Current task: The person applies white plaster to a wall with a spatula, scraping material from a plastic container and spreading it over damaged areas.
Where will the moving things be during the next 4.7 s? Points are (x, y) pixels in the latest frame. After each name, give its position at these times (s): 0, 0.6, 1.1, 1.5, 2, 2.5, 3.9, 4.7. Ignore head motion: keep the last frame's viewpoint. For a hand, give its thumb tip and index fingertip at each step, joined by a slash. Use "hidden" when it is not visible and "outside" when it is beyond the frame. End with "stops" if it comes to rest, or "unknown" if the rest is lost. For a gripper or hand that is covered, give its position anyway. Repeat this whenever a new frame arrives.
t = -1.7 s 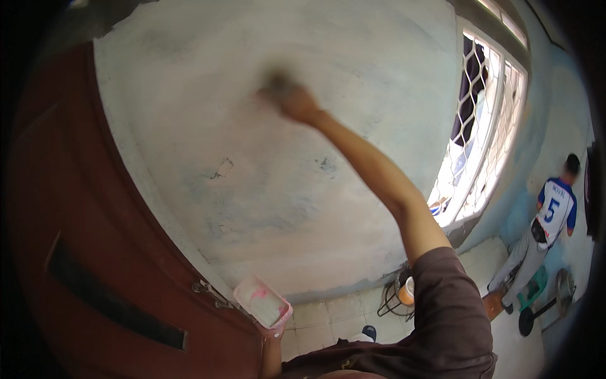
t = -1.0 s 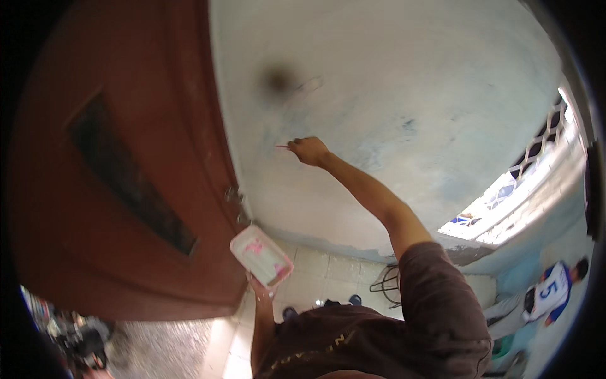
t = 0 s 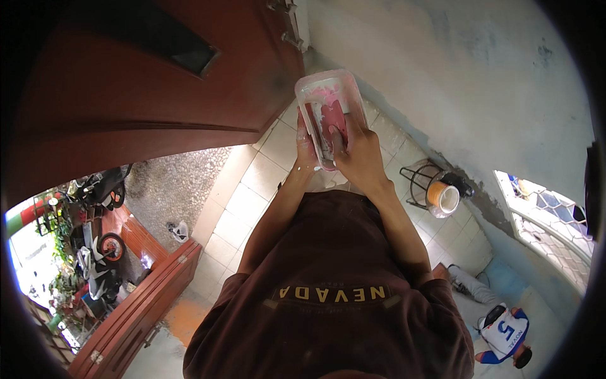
pink plastic plaster container: (330, 112) (352, 134) (399, 162) (429, 170) (435, 174) (441, 177) (461, 174) (472, 199)
red plastic spatula: (329, 125) (357, 145) (412, 174) (441, 186) (459, 198) (476, 195) hidden hidden
left hand: (295, 112)/(324, 102) (320, 126)/(351, 120) (379, 142)/(399, 143) (415, 151)/(424, 152) unknown
right hand: (337, 130)/(342, 125) (362, 154)/(368, 144) (419, 177)/(419, 172) (446, 188)/(443, 182) (464, 200)/(462, 196) (484, 195)/(477, 188) unknown

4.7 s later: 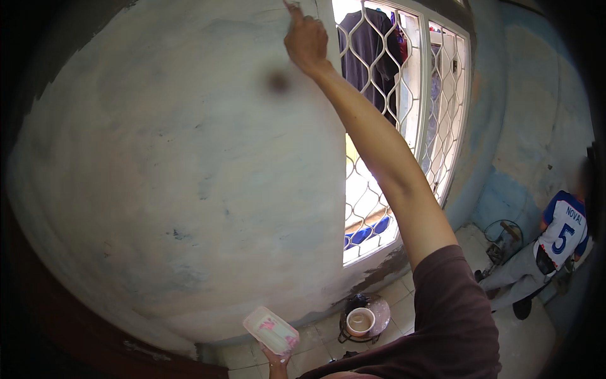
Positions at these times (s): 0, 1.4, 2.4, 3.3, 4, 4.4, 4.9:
pink plastic plaster container: (272, 331) (264, 329) (241, 314) (241, 311) (238, 302) (239, 294) (236, 291)
red plastic spatula: (290, 9) (254, 38) (189, 18) outside outside outside outside
left hand: (259, 334)/(268, 324) (252, 333)/(261, 324) (227, 317)/(237, 309) (226, 313)/(238, 305) (222, 303)/(235, 295) (226, 296)/(237, 289) (224, 291)/(234, 286)
right hand: (295, 28)/(288, 9) (255, 53)/(253, 35) (200, 33)/(198, 14) outside outside outside outside

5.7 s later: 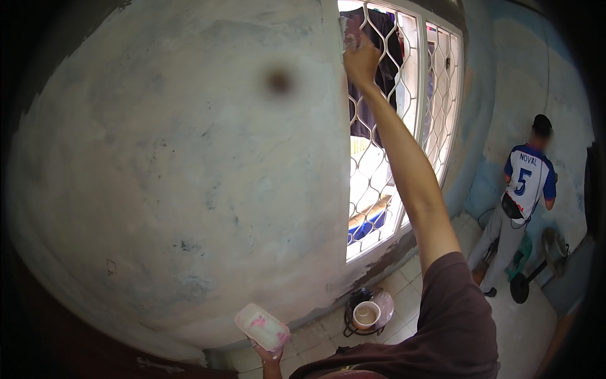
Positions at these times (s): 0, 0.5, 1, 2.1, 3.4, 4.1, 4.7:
pink plastic plaster container: (262, 327) (274, 339) (291, 356) (299, 365) (290, 376) outside (279, 359)
red plastic spatula: (351, 30) (362, 24) (356, 5) (337, 66) (318, 149) (375, 84) (362, 52)
left hand: (248, 333)/(261, 321) (261, 347)/(273, 334) (281, 367)/(287, 351) (290, 374)/(299, 359) outside/(289, 371) outside/(282, 374) (269, 366)/(277, 354)
right hand: (350, 36)/(351, 29) (361, 24)/(360, 24) outside (347, 82)/(342, 66) (339, 158)/(324, 144) (371, 96)/(372, 85) (356, 56)/(356, 57)

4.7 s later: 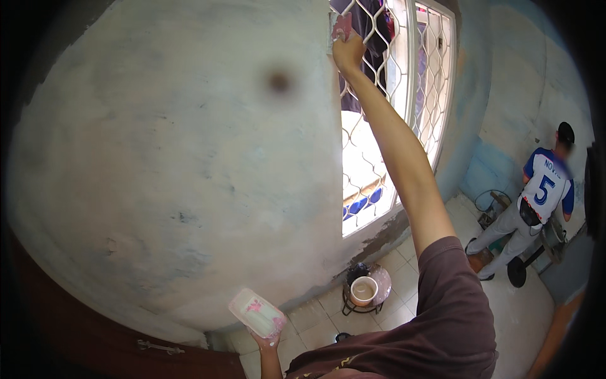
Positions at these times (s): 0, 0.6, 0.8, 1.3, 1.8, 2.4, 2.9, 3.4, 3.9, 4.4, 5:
pink plastic plaster container: (258, 313) (246, 297) (240, 296) (238, 284) (242, 291) (238, 318) (249, 330) (248, 333) (255, 328) (252, 320) (253, 323)
red plastic spatula: (341, 27) outside outside outside (257, 2) (199, 56) (187, 129) outside outside (272, 107) (283, 121)
left hand: (247, 318)/(256, 308) (234, 303)/(244, 293) (230, 299)/(238, 289) (236, 287)/(238, 278) (237, 302)/(243, 288) (226, 328)/(233, 314) (239, 339)/(246, 325) (238, 341)/(243, 328) (246, 339)/(251, 325) (242, 328)/(249, 314) (242, 331)/(249, 318)
right hand: (335, 31)/(337, 32) (321, 5)/(324, 1) (277, 5)/outside (264, 3)/outside (250, 4)/(250, 0) (210, 55)/(202, 48) (206, 134)/(195, 128) outside (341, 1)/outside (290, 114)/(276, 104) (299, 126)/(285, 117)

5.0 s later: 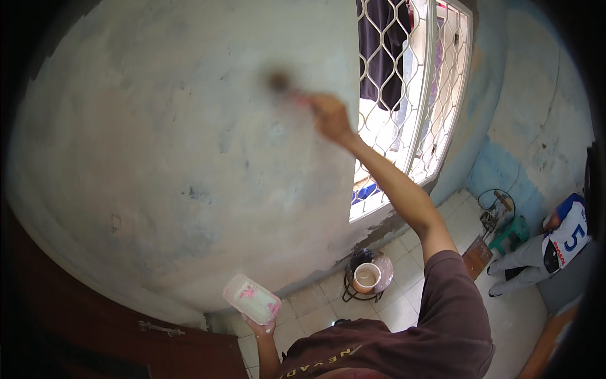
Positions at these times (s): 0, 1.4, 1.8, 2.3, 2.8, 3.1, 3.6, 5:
pink plastic plaster container: (252, 298) (285, 287) (288, 280) (263, 282) (232, 302) (227, 298) (214, 315) (243, 297)
red plastic spatula: (297, 99) (322, 151) outside (329, 75) outside (181, 112) (173, 32) (255, 269)
left hand: (240, 305)/(249, 293) (273, 295)/(283, 284) (278, 288)/(287, 275) (248, 287)/(261, 274) (220, 304)/(228, 294) (213, 301)/(225, 291) (201, 316)/(210, 307) (224, 309)/(233, 289)
right hand: (312, 106)/(299, 96) (344, 148)/(324, 146) outside (342, 86)/(334, 72) outside (202, 102)/(179, 110) (178, 45)/(176, 33) (259, 263)/(262, 260)

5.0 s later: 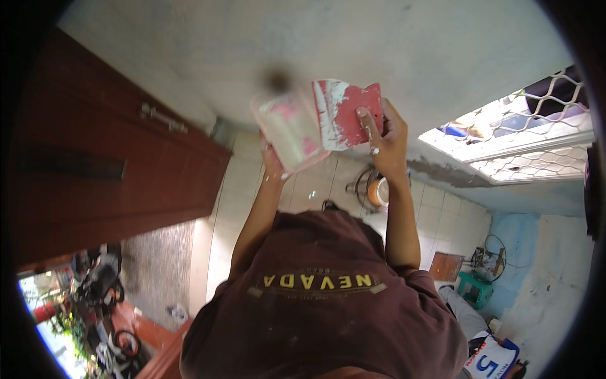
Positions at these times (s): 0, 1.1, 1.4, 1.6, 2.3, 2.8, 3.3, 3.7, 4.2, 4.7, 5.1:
pink plastic plaster container: (291, 128) (352, 182) (339, 186) (326, 200) (348, 224) (367, 196) (377, 192) (378, 192) (386, 191) (366, 194) (352, 208)
red plastic spatula: (347, 114) (381, 187) (356, 191) (339, 204) (360, 222) (379, 192) (388, 187) (389, 190) (397, 189) (379, 189) (364, 203)
small clear plastic cup: hidden hidden hidden hidden (385, 194) (399, 197) (404, 201) (405, 203) (408, 202) (414, 198) (386, 192)
left hand: (261, 128)/(286, 113) (334, 170)/(347, 163) (318, 176)/(335, 175) (304, 194)/(321, 192) (334, 223)/(343, 217) (353, 194)/(362, 189) (362, 188)/(371, 183) (362, 188)/(373, 183) (371, 186)/(382, 183) (354, 196)/(363, 188) (341, 211)/(349, 204)
right hand: (360, 112)/(363, 111) (381, 185)/(389, 175) (394, 205)/(400, 198) (392, 217)/(395, 214) (383, 197)/(384, 195) (403, 206)/(404, 203) (410, 209)/(410, 205) (410, 213)/(410, 208) (413, 212)/(413, 207) (417, 208)/(419, 205) (387, 198)/(389, 195)

